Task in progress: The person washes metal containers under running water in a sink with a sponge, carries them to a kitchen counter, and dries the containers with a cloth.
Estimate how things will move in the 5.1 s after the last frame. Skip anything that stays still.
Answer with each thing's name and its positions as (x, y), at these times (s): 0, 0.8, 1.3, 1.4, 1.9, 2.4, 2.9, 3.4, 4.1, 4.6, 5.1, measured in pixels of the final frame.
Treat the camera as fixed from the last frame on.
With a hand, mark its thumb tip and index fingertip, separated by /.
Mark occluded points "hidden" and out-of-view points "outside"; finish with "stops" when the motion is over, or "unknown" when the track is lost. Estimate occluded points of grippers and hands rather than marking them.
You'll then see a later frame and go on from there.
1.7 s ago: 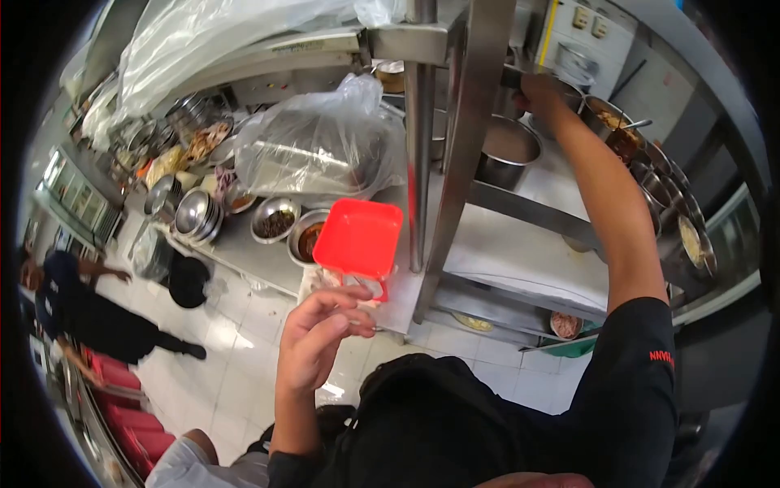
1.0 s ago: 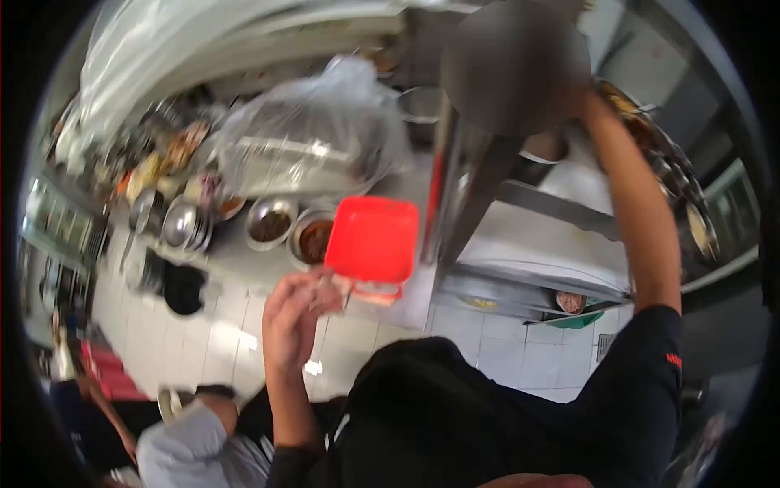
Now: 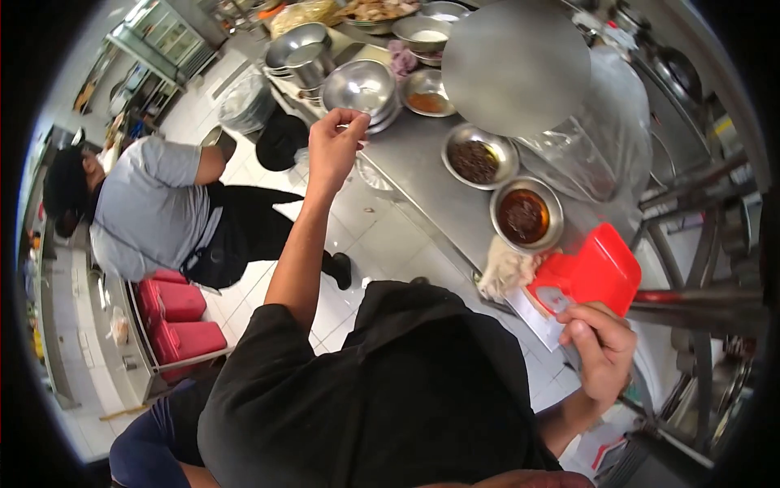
cylindrical steel container: (310, 65) (310, 65) (306, 69) (306, 70) (304, 67) (284, 59) (302, 66) (304, 68) (313, 65) (307, 63) (327, 63)
left hand: (364, 115)/(363, 118) (316, 83)/(330, 41) (317, 67)/(324, 41) (318, 67)/(322, 42) (309, 75)/(324, 46) (291, 59)/(316, 28) (314, 98)/(299, 68) (324, 99)/(313, 68) (326, 97)/(316, 68) stops
right hand: (577, 324)/(570, 310) (400, 180)/(400, 171) (319, 114)/(323, 104) (292, 119)/(297, 104) (300, 108)/(302, 97) (297, 95)/(305, 87) (295, 70)/(327, 46) (299, 76)/(307, 47) (302, 69)/(324, 46) (299, 65)/(305, 39) (336, 34)/(341, 50)

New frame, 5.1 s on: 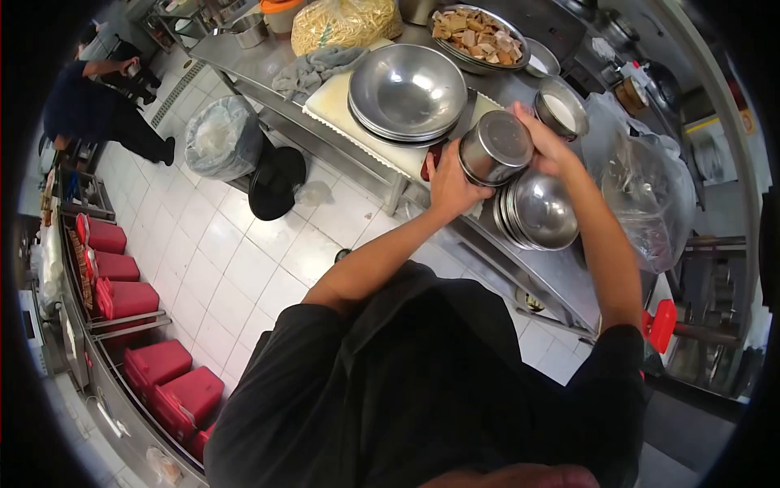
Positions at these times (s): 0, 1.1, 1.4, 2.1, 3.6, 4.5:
cylindrical steel container: (496, 146) (482, 139) (486, 140) (477, 163) hidden (271, 145)
grey cloth: (313, 71) (313, 71) (313, 71) (313, 71) (185, 85) (302, 175)
left hand: (491, 192)/(459, 137) (490, 181)/(448, 139) (489, 184)/(451, 137) (491, 179)/(475, 141) (221, 99)/(226, 90) (261, 187)/(268, 173)
right hand: (515, 104)/(497, 120) (507, 109)/(492, 130) (509, 112)/(497, 136) (504, 117)/(490, 109) (192, 106)/(214, 83) (292, 166)/(313, 152)

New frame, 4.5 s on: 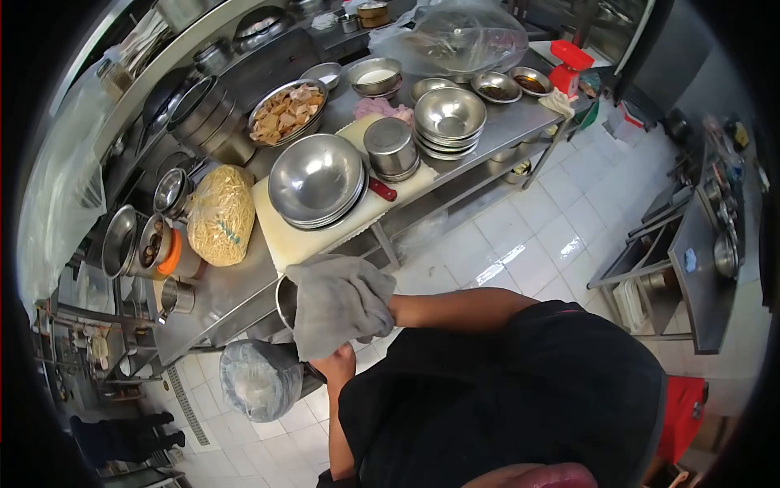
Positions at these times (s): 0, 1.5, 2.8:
cylindrical steel container: (305, 305) (325, 299) (237, 385)
grey cloth: (339, 303) (373, 300) (235, 256)
left hand: (335, 332)/(327, 319) (320, 316)/(301, 265) (227, 410)/(227, 370)
right hand: (326, 308)/(323, 287) (331, 283)/(302, 292) (193, 231)/(193, 209)

